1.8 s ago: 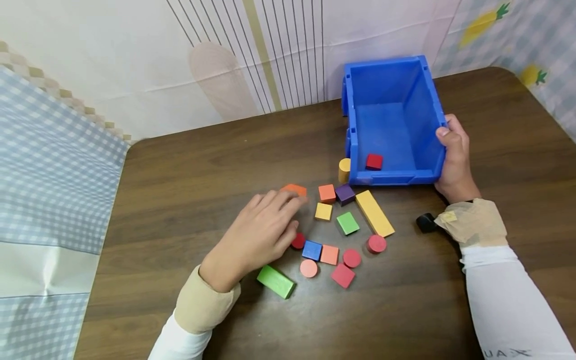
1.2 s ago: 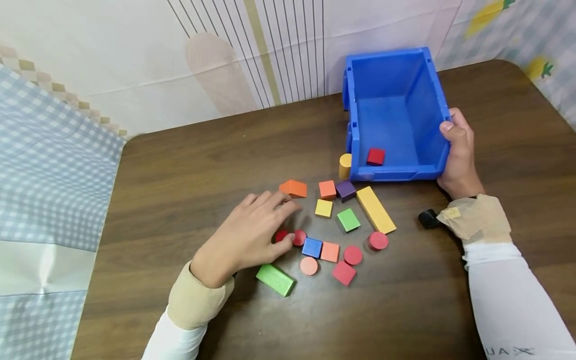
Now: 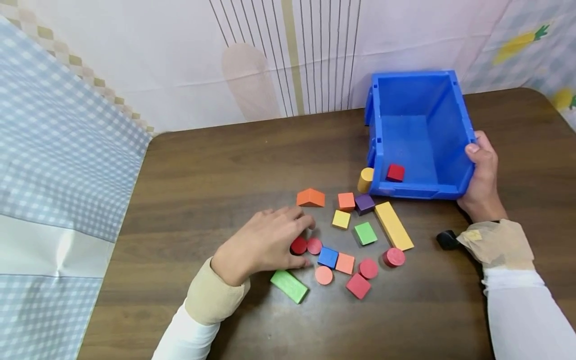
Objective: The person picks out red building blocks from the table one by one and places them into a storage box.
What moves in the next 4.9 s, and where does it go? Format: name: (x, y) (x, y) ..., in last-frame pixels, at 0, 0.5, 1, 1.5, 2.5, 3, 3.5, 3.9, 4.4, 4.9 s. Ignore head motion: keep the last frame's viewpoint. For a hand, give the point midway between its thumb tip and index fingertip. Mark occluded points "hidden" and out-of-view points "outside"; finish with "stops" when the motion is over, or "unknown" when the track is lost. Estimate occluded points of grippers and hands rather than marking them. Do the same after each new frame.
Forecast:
dark red cylinder block: (299, 246) (299, 246) (300, 246) (299, 245) (301, 244) (301, 243) (304, 239) (308, 236) (315, 228) (314, 225)
left hand: (313, 247) (309, 250) (302, 249) (301, 249) (301, 247) (300, 248) (303, 244) (305, 241) (314, 233) (314, 231)

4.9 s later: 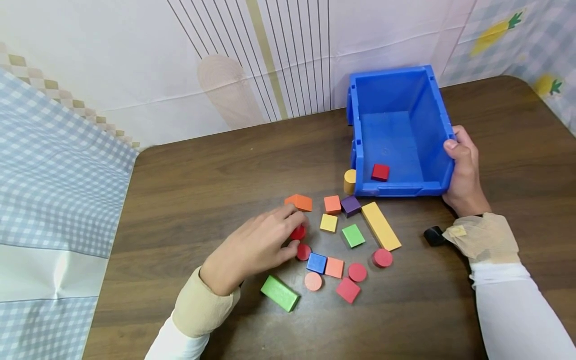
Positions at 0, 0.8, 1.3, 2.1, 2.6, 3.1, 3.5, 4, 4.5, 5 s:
dark red cylinder block: (298, 232) (303, 227) (307, 224) (312, 222) (312, 213) (311, 205) (315, 203) (315, 202) (317, 193) (320, 190)
left hand: (300, 237) (306, 230) (312, 228) (315, 226) (316, 217) (316, 208) (318, 206) (318, 205) (321, 197) (324, 195)

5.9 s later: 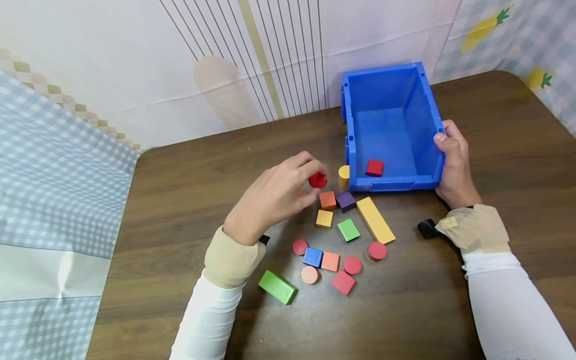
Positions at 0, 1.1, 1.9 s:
dark red cylinder block: (318, 180) (327, 172) (330, 167)
left hand: (323, 186) (331, 176) (335, 171)

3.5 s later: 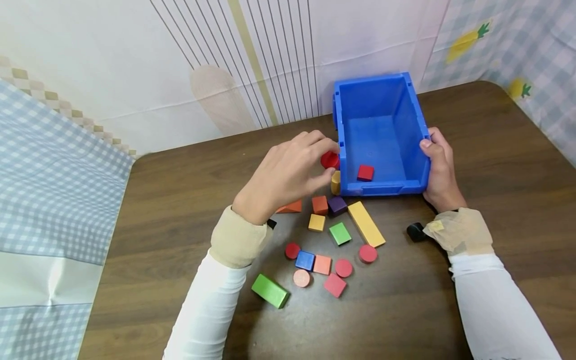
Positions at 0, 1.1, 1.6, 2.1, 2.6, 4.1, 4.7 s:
dark red cylinder block: (330, 160) (337, 153) (340, 155) (342, 154) (343, 153) (348, 148) (350, 146)
left hand: (335, 163) (341, 156) (345, 158) (346, 158) (347, 155) (354, 148) (356, 147)

